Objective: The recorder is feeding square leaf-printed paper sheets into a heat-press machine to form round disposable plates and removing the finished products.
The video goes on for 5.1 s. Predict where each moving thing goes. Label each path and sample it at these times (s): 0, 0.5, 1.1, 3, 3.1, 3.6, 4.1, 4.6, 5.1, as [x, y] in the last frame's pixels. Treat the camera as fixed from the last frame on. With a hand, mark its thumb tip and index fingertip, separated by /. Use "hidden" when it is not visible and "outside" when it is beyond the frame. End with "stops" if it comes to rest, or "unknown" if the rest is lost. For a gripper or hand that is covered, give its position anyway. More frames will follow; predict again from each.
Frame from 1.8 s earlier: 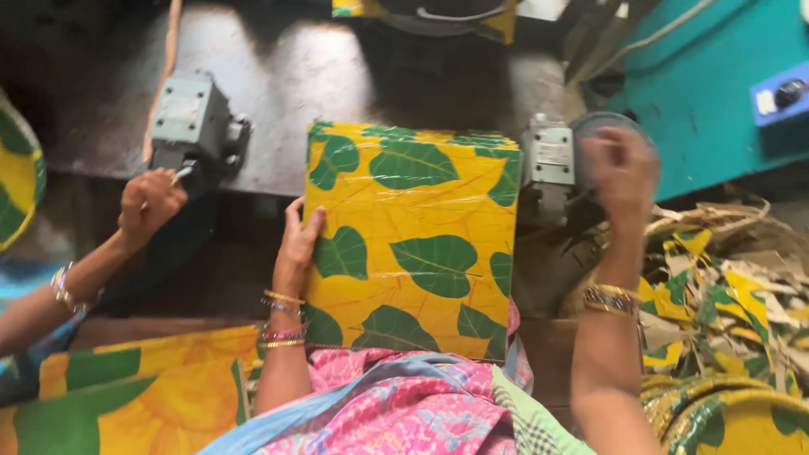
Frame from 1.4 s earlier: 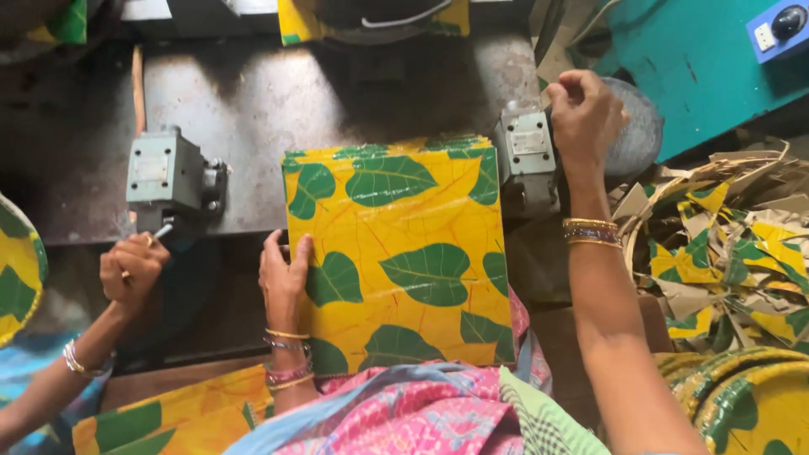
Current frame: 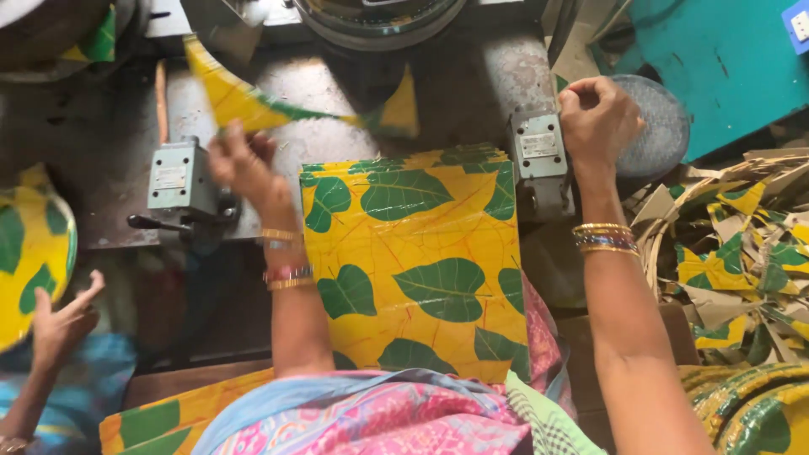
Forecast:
black press lever: [575, 111] [617, 125] [700, 75] hidden hidden [464, 231] [464, 231] [464, 231] hidden
round leaf-print plate: hidden [390, 2] outside outside stops
leaf-print sheet pressed into a plate: [412, 272] [412, 272] [412, 272] [412, 272] [412, 272] [370, 241] [381, 240] [318, 156] [316, 22]
left hand: [230, 122]/[234, 128] outside [443, 51]/[407, 3] [274, 265]/[255, 255] [271, 274]/[255, 265] [288, 313]/[257, 295] [284, 313]/[256, 300] [227, 251]/[232, 237] [230, 90]/[216, 80]
right hand: [568, 91]/[573, 91] [569, 88]/[571, 88] [598, 97]/[600, 94] [648, 360]/[678, 335] [587, 327]/[610, 302] [470, 298]/[480, 285] [503, 301]/[506, 287] [461, 200]/[469, 174] [435, 62]/[459, 37]

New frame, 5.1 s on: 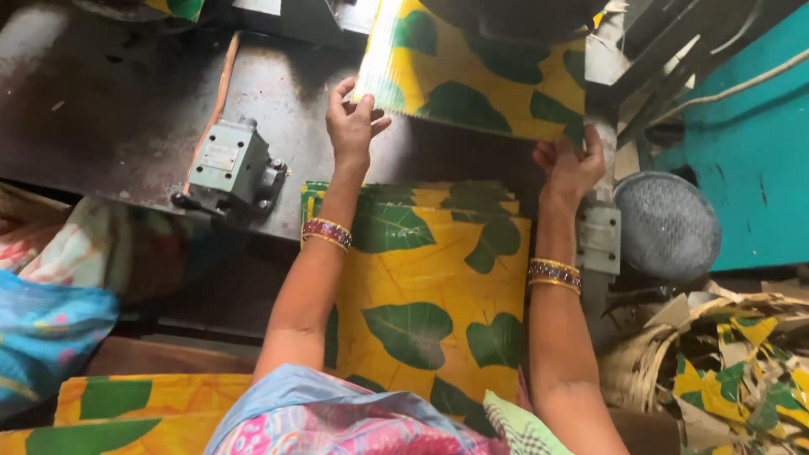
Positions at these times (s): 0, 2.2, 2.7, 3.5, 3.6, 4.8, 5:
black press lever: hidden hidden [643, 221] [656, 306] [657, 309] [666, 310] [666, 309]
leaf-print sheet pressed into a plate: [474, 70] [397, 57] [397, 57] hidden hidden hidden hidden
left hand: [368, 96]/[355, 83] [388, 319]/[371, 293] [380, 285]/[363, 260] [342, 215]/[319, 207] [353, 220]/[328, 209] [348, 228]/[330, 223] [348, 229]/[328, 223]
right hand: [560, 137]/[585, 123] [525, 159]/[527, 151] [617, 176]/[616, 178] [620, 253]/[622, 254] [622, 256]/[625, 257] [625, 249]/[628, 250] [623, 249]/[626, 250]

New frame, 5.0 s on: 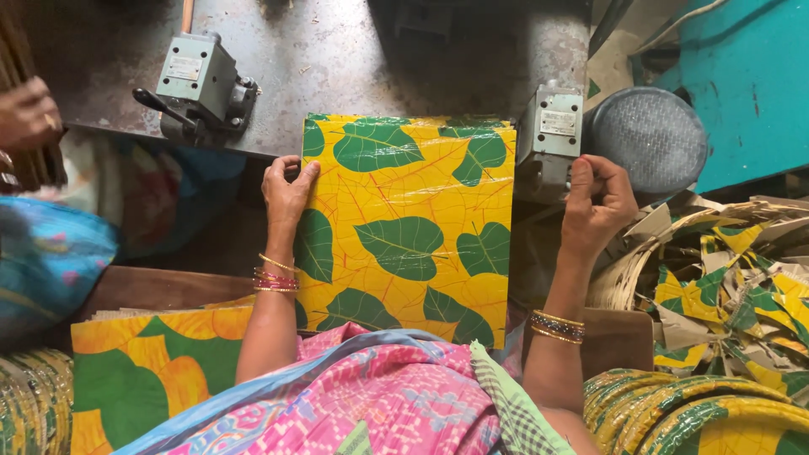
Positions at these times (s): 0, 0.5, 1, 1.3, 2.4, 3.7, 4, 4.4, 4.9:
black press lever: [594, 190] [598, 190] [608, 155] [603, 129] hidden [608, 102] [610, 91] [610, 92] [606, 105]
pointed yellow-green paper offcut: hidden hidden outside outside [513, 39] hidden hidden hidden hidden
left hand: [316, 165]/[296, 160] [314, 164]/[293, 160] [315, 163]/[291, 157] [315, 72]/[307, 75] [327, 75]/[329, 81] [358, 168]/[344, 147] [398, 154]/[386, 128] [438, 133]/[423, 98] outside
right hand: [579, 160]/[583, 163] [583, 159]/[585, 161] [590, 124]/[593, 125] [582, 110]/[586, 106] [532, 40]/[526, 59] [603, 68]/[603, 72] [603, 67]/[598, 72] [603, 68]/[598, 72] [596, 74]/[594, 76]

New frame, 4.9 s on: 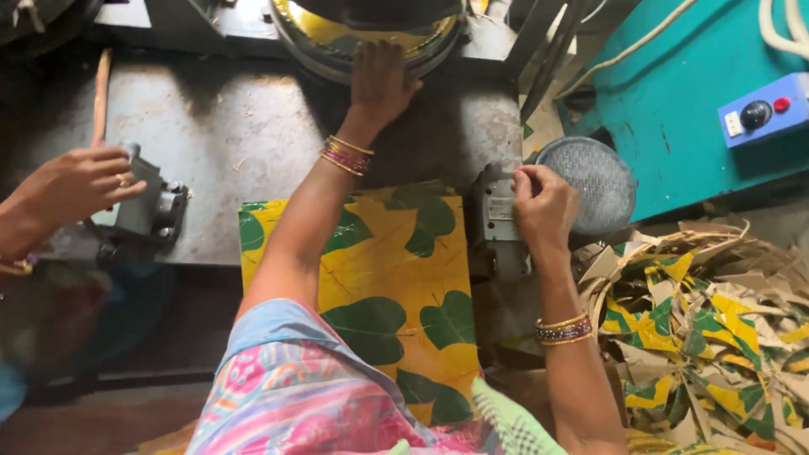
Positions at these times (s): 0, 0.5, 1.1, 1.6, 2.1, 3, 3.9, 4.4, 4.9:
black press lever: [533, 190] [541, 181] [533, 244] [533, 244] [533, 244] [533, 244] [533, 244] [533, 244] hidden
wooden stick: [101, 96] [101, 96] [101, 96] [101, 96] [101, 96] hidden [78, 100] [159, 105] hidden
leaf-print sheet pressed into a plate: [367, 35] [368, 225] [375, 279] [514, 397] outside hidden hidden hidden hidden
left hand: [418, 84]/[396, 38] [315, 307]/[318, 294] [300, 364]/[312, 354] [278, 275]/[248, 249] [290, 288]/[279, 266] [236, 292]/[188, 271] [131, 123]/[121, 126] [164, 108]/[140, 118] outside
right hand: [519, 170]/[518, 169] [527, 162]/[531, 162] [465, 298]/[482, 272] unknown

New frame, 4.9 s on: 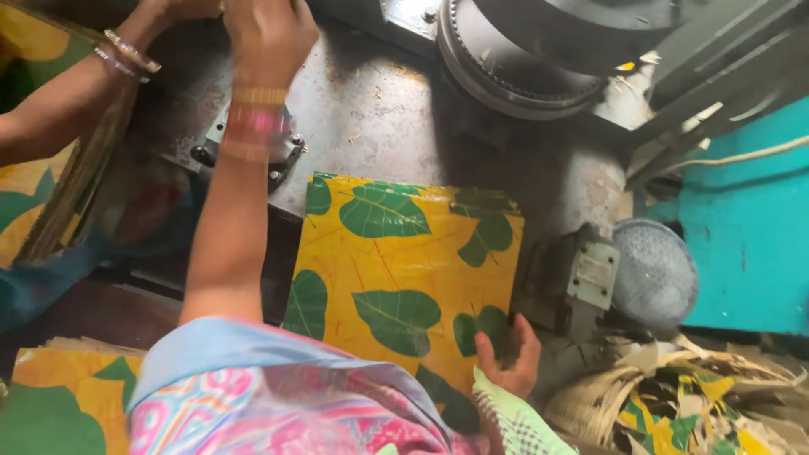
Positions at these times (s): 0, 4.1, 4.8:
left hand: [309, 1]/[293, 3] [508, 252]/[495, 201] [465, 232]/[446, 182]

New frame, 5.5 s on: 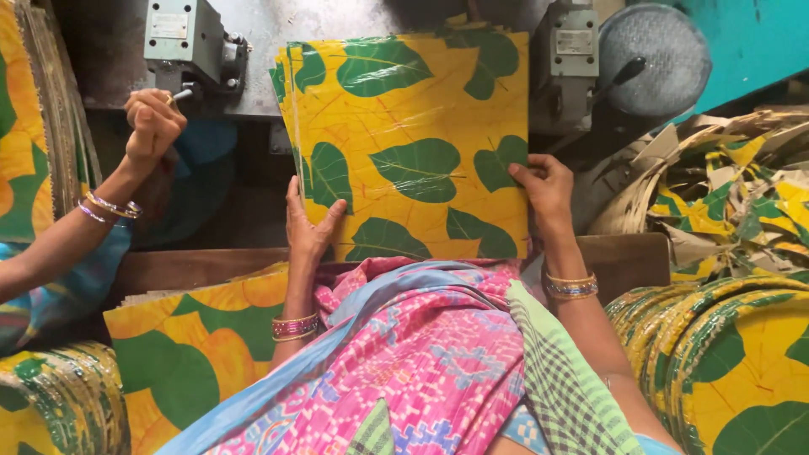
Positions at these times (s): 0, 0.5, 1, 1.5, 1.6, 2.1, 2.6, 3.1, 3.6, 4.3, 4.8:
black press lever: [626, 72] [626, 72] [626, 72] [626, 72] [626, 72] [626, 72] [626, 72] [626, 72] [626, 72] [649, 74] [640, 119]
square leaf-print sheet: [411, 152] [472, 65] outside outside outside outside outside outside outside outside outside
left hand: [341, 202]/[292, 177] [351, 159]/[348, 135] outside outside outside outside outside outside outside [397, 107]/[393, 104] [451, 187]/[449, 183]
right hand: [512, 167]/[521, 159] [610, 62]/[621, 44] outside outside outside outside outside outside outside [618, 63]/[623, 69] [604, 101]/[606, 113]

